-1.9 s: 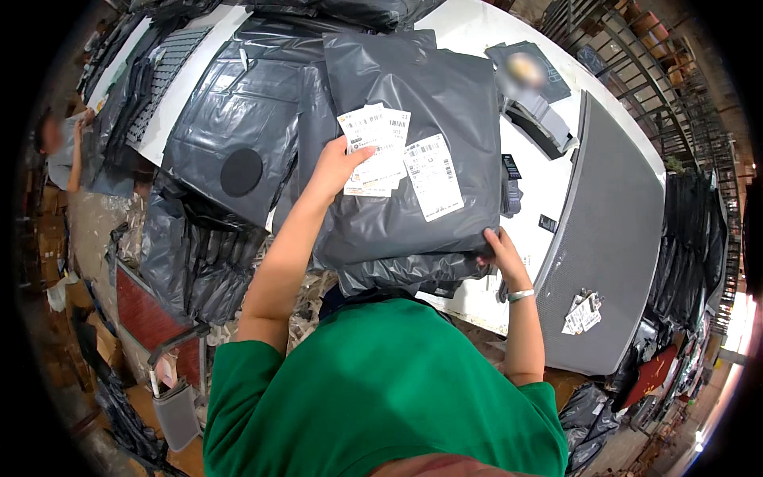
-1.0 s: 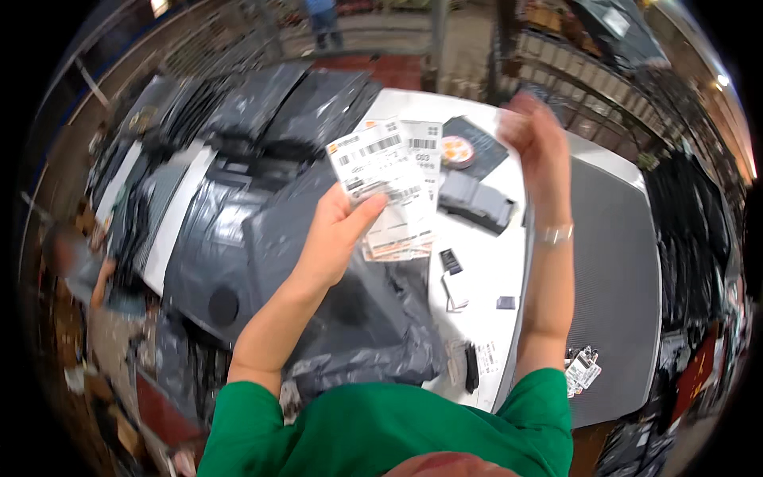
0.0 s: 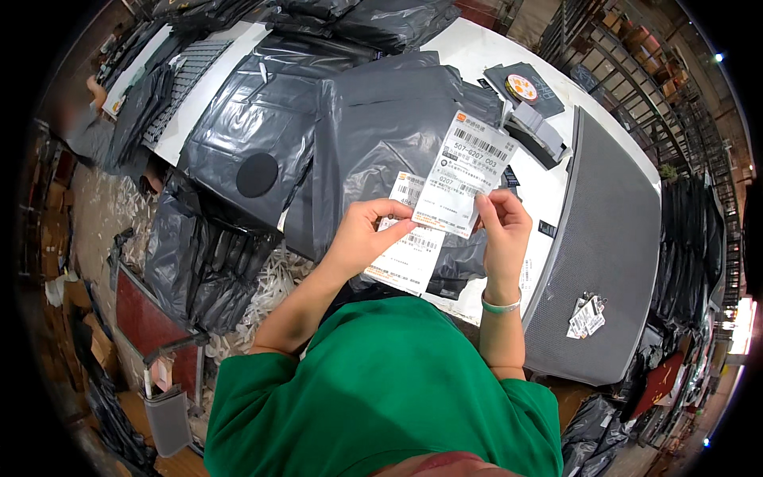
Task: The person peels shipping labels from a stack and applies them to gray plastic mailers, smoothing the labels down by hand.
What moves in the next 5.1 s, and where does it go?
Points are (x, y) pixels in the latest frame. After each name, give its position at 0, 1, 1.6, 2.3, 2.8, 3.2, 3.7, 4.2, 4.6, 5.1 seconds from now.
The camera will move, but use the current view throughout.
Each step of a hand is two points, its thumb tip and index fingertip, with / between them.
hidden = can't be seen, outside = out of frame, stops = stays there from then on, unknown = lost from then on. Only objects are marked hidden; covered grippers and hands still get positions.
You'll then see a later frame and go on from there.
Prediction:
gray plastic mailer: (384, 149) (384, 149) (384, 149) (621, 77) hidden hidden hidden hidden hidden hidden
stack of shipping labels: (405, 244) (269, 209) (309, 192) (575, 23) (498, 111) (400, 233) (375, 248) (227, 249) (245, 291) (329, 153)
white shipping label: (465, 174) (505, 127) (399, 116) (629, 82) hidden hidden hidden hidden hidden hidden
white shipping label: hidden hidden hidden hidden (541, 116) (462, 153) (398, 181) (473, 56) (392, 101) (388, 99)
left hand: (410, 226)/(415, 218) (257, 218)/(262, 209) (300, 191)/(303, 182) (578, 25)/(573, 23) (487, 100)/(486, 79) (410, 216)/(417, 203) (384, 221)/(384, 219) (218, 246)/(223, 242) (233, 288)/(227, 283) (357, 146)/(344, 156)
right hand: (481, 197)/(480, 203) (532, 148)/(520, 144) (389, 121)/(398, 100) (626, 134)/(621, 124) (525, 141)/(515, 133) (477, 172)/(464, 164) (419, 206)/(430, 189) (496, 70)/(481, 75) (377, 100)/(384, 93) (430, 130)/(448, 134)

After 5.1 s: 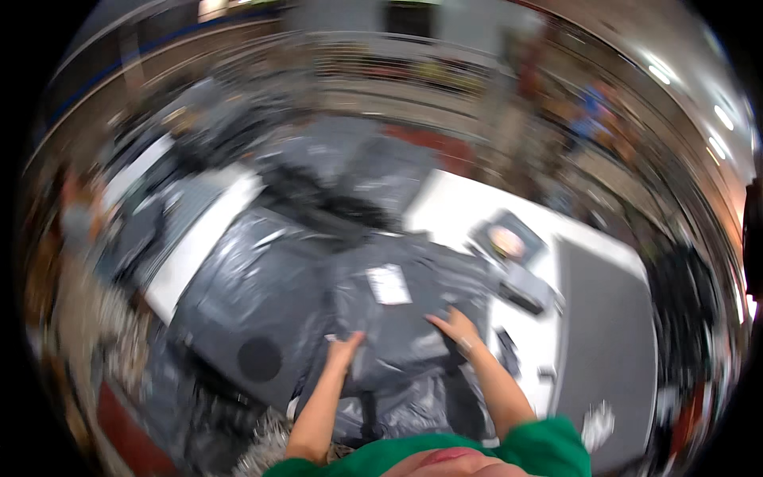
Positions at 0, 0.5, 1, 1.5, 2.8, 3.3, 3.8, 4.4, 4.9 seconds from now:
gray plastic mailer: (393, 308) (603, 310) (705, 164) hidden hidden hidden hidden hidden hidden
gray plastic mailer: (399, 405) (399, 405) (399, 405) (399, 405) (418, 377) (409, 401) (416, 393) (416, 369) (416, 369)
stack of shipping labels: (333, 340) (490, 270) hidden hidden hidden hidden hidden hidden hidden
white shipping label: hidden hidden (512, 356) (465, 403) (411, 352) (416, 345) (399, 372) (415, 330) (391, 351)
left hand: (360, 336)/(347, 341) (507, 338)/(497, 289) (506, 379)/(518, 342) (440, 429)/(435, 385) (430, 422)/(428, 419) (423, 464)/(422, 460) (422, 466)/(420, 463) (409, 350)/(414, 351) (391, 361)/(393, 363)
right hand: (431, 318)/(447, 314) (562, 412)/(578, 392) (627, 242)/(627, 223) (464, 437)/(461, 426) (420, 397)/(420, 367) (404, 386)/(413, 360) (428, 412)/(410, 392) (454, 349)/(443, 334) (524, 261)/(527, 265)

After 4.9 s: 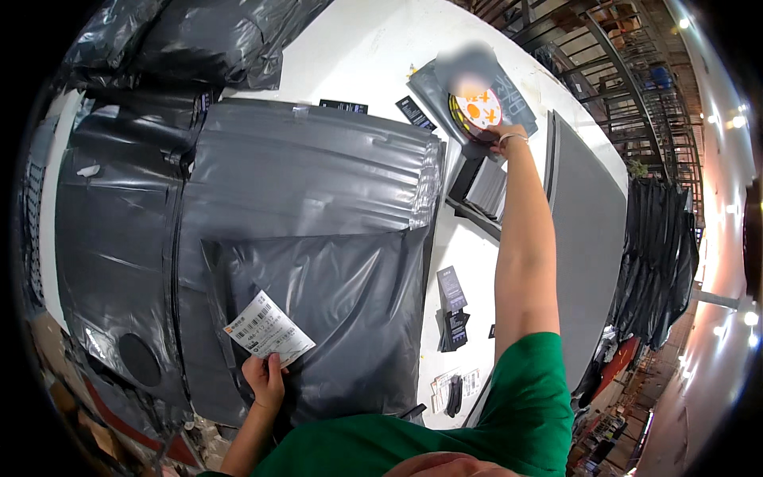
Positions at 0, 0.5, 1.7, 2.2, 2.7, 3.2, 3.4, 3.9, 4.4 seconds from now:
gray plastic mailer: (322, 322) (322, 322) (322, 322) (322, 322) (322, 322) (322, 322) (322, 322) (322, 322) (302, 324)
white shipping label: (269, 330) (276, 328) (344, 417) (331, 399) (334, 405) (337, 418) (335, 422) (296, 394) (324, 447)
round cartoon-face coaster: (463, 119) (469, 119) (355, 362) (334, 360) (314, 367) (328, 354) (322, 350) (322, 312) (335, 341)
round orange and white coaster: (479, 107) (489, 109) (489, 137) stops
left hand: (273, 352)/(277, 350) (277, 350)/(282, 349) (329, 427)/(342, 415) (311, 411)/(326, 395) (315, 416)/(331, 401) (316, 429)/(329, 414) (314, 434)/(327, 415) (272, 397)/(276, 386) (314, 441)/(318, 439)
right hand: (486, 127)/(489, 133) (516, 120)/(518, 126) (381, 413)/(379, 401) (359, 434)/(357, 418) (342, 430)/(332, 419) (349, 402)/(356, 379) (330, 398)/(334, 373) (326, 379)/(326, 362) (344, 399)/(357, 382)

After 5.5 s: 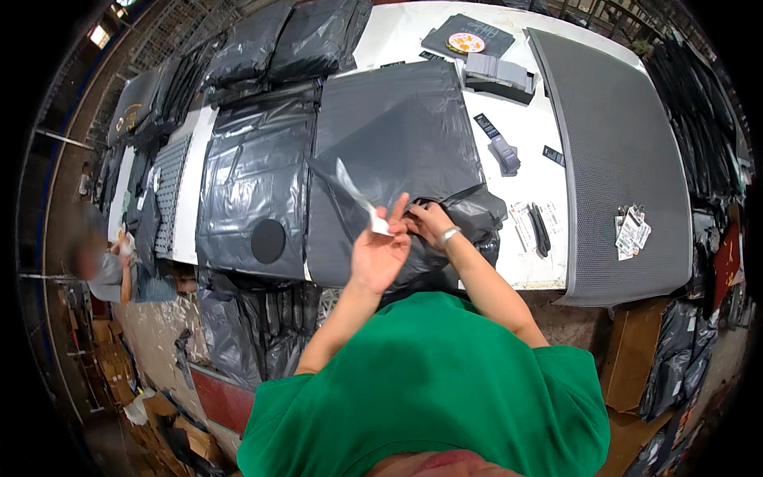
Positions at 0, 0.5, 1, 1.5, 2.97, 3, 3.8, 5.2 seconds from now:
gray plastic mailer: (405, 191) (389, 197) (388, 210) (390, 206) (393, 212) stops
white shipping label: (361, 197) (421, 233) (390, 238) (388, 246) (385, 221) (385, 221) (414, 221) (444, 136)
left hand: (375, 219)/(381, 213) (405, 241)/(400, 237) (379, 252)/(382, 251) (381, 256)/(384, 252) (377, 243)/(381, 244) (379, 245)/(383, 246) (396, 278)/(401, 272) (372, 249)/(363, 247)
right hand: (410, 203)/(410, 209) (442, 223)/(436, 212) (446, 227)/(442, 219) (442, 220)/(442, 213) (430, 232)/(420, 224) (430, 234)/(417, 232) (433, 261)/(418, 257) (458, 173)/(449, 162)

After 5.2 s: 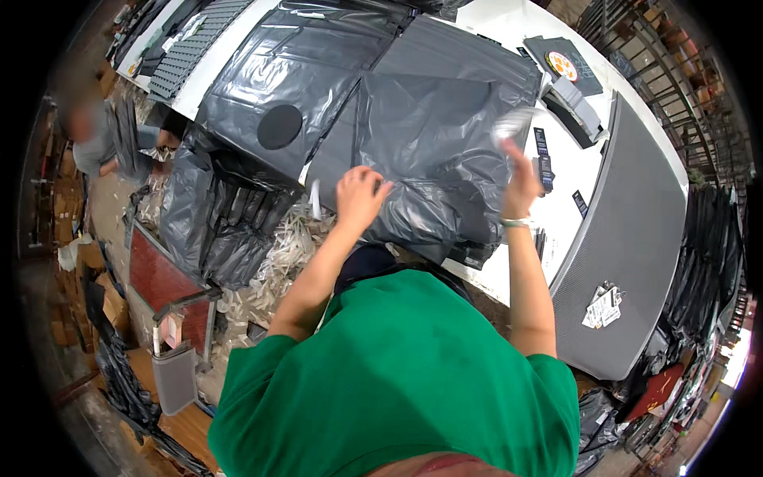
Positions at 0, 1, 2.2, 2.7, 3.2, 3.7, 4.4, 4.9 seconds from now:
white shipping label: (513, 126) (440, 182) hidden hidden hidden hidden hidden hidden
stack of shipping labels: (537, 249) (537, 249) (537, 249) (537, 249) (529, 248) (517, 234) (581, 328) (587, 421)
black utility knife: (540, 244) (540, 244) (540, 244) (539, 254) (538, 272) (544, 264) (536, 257) (536, 257)
left hand: (385, 184)/(377, 178) (392, 163)/(368, 151) (429, 222)/(437, 208) (513, 246)/(522, 234) (508, 248)/(511, 229) (494, 234)/(497, 223) (556, 333)/(567, 319) (574, 422)/(573, 419)
right hand: (511, 164)/(510, 150) (490, 230)/(498, 233) (554, 303)/(554, 298) (525, 263)/(537, 264) (531, 273)/(524, 266) (531, 275)/(540, 271) (562, 352)/(562, 347) (556, 443)/(555, 439)

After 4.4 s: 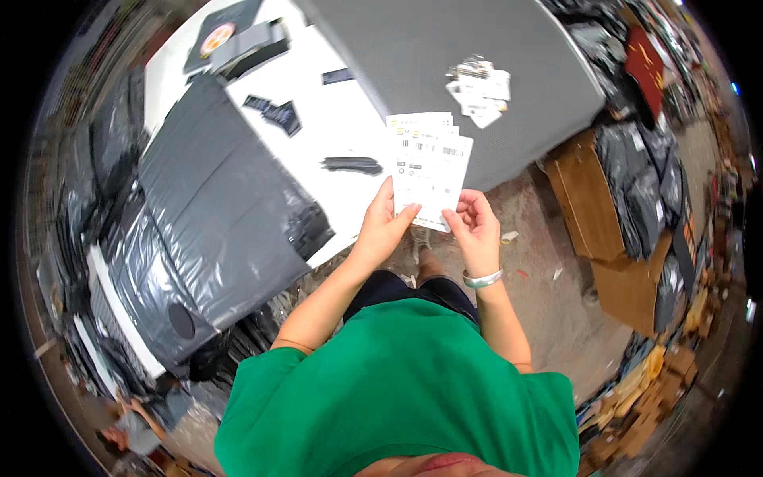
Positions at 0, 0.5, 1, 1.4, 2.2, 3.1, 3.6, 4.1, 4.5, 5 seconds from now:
gray plastic mailer: hidden hidden outside outside outside outside (536, 42) (544, 29) stops
stack of shipping labels: (427, 169) (609, 189) (623, 153) (618, 104) outside (601, 18) (579, 101) (587, 48) (589, 42) (594, 53)
left hand: (417, 203)/(415, 175) (597, 206)/(595, 202) (627, 138)/(619, 122) (618, 99)/(613, 93) outside (609, 14)/(602, 11) (600, 99)/(591, 103) (570, 27)/(571, 35) (591, 56)/(575, 44) (594, 64)/(588, 61)
right hand: (452, 205)/(449, 198) (611, 236)/(606, 233) (612, 172)/(605, 170) (611, 120)/(604, 121) (607, 22)/(603, 20) unknown

